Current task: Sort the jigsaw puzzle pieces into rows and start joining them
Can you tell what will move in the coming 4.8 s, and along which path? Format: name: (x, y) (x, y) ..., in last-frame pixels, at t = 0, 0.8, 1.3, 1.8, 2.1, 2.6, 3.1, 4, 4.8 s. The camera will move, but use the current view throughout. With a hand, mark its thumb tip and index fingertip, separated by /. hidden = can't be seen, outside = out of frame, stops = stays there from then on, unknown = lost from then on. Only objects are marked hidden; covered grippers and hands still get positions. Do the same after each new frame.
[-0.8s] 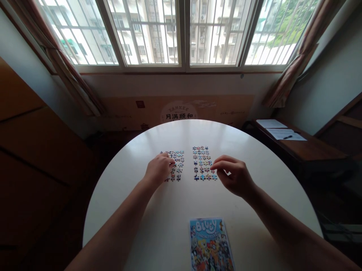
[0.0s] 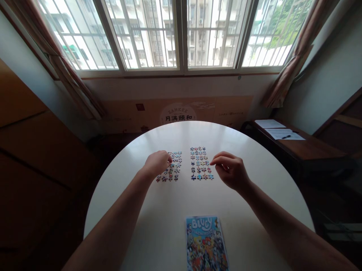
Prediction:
light blue jigsaw piece: (174, 166) (174, 166) (172, 165) (172, 160) (187, 173) (198, 196) (199, 195) (198, 186) (200, 185)
left hand: (169, 164)/(171, 165) (169, 167)/(171, 167) (169, 168)/(170, 167) (170, 162)/(169, 163) (183, 176)/(183, 177) (192, 196)/(195, 197) (191, 186)/(194, 191) (187, 219)/(184, 216) (190, 219)/(194, 221)
right hand: (219, 165)/(212, 168) (212, 169)/(205, 173) (211, 170)/(204, 175) (213, 167)/(207, 172) (216, 168)/(208, 171) (215, 178)/(203, 181) (222, 171)/(213, 179) (204, 188)/(198, 190) (207, 179)/(203, 176)

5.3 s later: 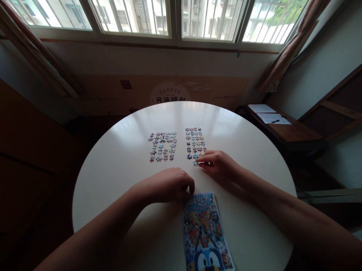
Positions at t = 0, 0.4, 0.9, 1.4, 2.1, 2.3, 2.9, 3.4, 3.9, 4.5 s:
left hand: (185, 194)/(192, 199) (186, 194)/(192, 198) (182, 169)/(180, 170) (187, 192)/(186, 191) (188, 162)/(171, 177) (179, 155)/(164, 172) (162, 141)/(154, 161) (155, 138)/(141, 152) (158, 117)/(136, 134) (159, 105)/(153, 111)
right hand: (200, 165)/(195, 164) (200, 165)/(195, 166) (201, 165)/(196, 164) (200, 165)/(195, 167) (215, 145)/(219, 164) (215, 146)/(220, 164) (215, 148)/(223, 164) (214, 144)/(221, 161) (217, 143)/(222, 159) (212, 145)/(218, 160)

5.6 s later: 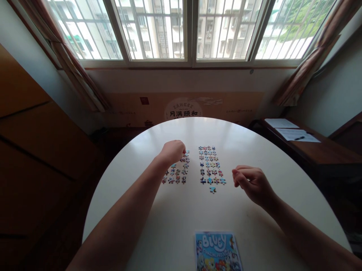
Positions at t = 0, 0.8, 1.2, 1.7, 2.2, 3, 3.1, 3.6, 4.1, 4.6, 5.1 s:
light blue jigsaw piece: (186, 154) (186, 155) (186, 155) (197, 149) (209, 190) stops
left hand: (181, 155)/(184, 156) (182, 157)/(184, 156) (182, 157)/(184, 156) (192, 151)/(192, 152) (204, 190)/(208, 190) (206, 187)/(209, 187) (206, 187)/(209, 188) (207, 188)/(210, 190) (207, 188)/(210, 190) (205, 188)/(209, 189) (204, 191)/(207, 192)
right hand: (234, 171)/(239, 190) (234, 171)/(239, 190) (233, 173)/(238, 192) (224, 184)/(229, 196) (220, 193)/(215, 194) stops

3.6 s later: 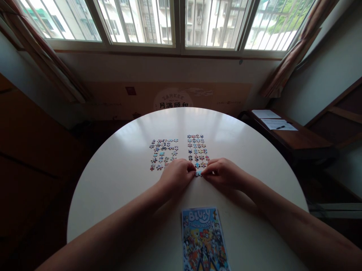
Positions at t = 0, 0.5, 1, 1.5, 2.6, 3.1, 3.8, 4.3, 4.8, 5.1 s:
left hand: (193, 173)/(196, 175) (193, 173)/(196, 175) (191, 173)/(195, 174) (191, 176)/(194, 176) (191, 176)/(196, 180) (187, 176)/(191, 179) (190, 174)/(193, 177) (191, 175)/(194, 178) (192, 175)/(193, 177) (190, 164)/(185, 170)
right hand: (206, 176)/(202, 179) (205, 177)/(200, 178) (204, 176)/(199, 177) (205, 176)/(201, 177) (203, 178)/(198, 179) (207, 176)/(203, 176) (207, 176)/(204, 176) (208, 175)/(204, 177) (208, 173)/(206, 176) (209, 164)/(209, 167)

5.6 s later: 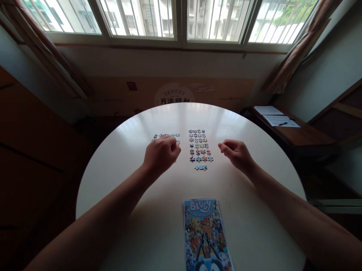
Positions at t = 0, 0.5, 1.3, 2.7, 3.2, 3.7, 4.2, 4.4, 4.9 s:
blue and white jigsaw piece: (178, 135) (178, 135) (175, 133) (185, 133) (192, 166) stops
left hand: (175, 146)/(169, 153) (159, 134)/(155, 140) (175, 134)/(176, 133) (185, 135)/(184, 134) (191, 165)/(193, 165) (190, 167)/(193, 167) stops
right hand: (218, 145)/(224, 155) (220, 142)/(230, 154) (223, 138)/(232, 149) (220, 139)/(229, 151) (206, 166)/(201, 167) (203, 170)/(199, 171) stops

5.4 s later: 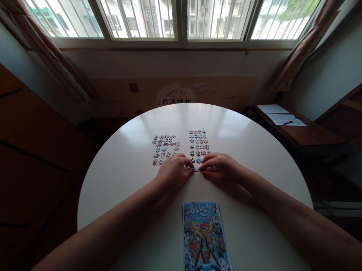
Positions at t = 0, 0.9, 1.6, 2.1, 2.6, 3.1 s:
left hand: (192, 169)/(194, 171) (186, 169)/(190, 172) (178, 155)/(180, 157) (153, 137)/(154, 139) (160, 139)/(160, 143) (163, 139)/(162, 143)
right hand: (204, 174)/(200, 173) (207, 171)/(204, 171) (212, 157)/(210, 159) (215, 148)/(214, 151) (222, 140)/(221, 142) (223, 139)/(221, 142)

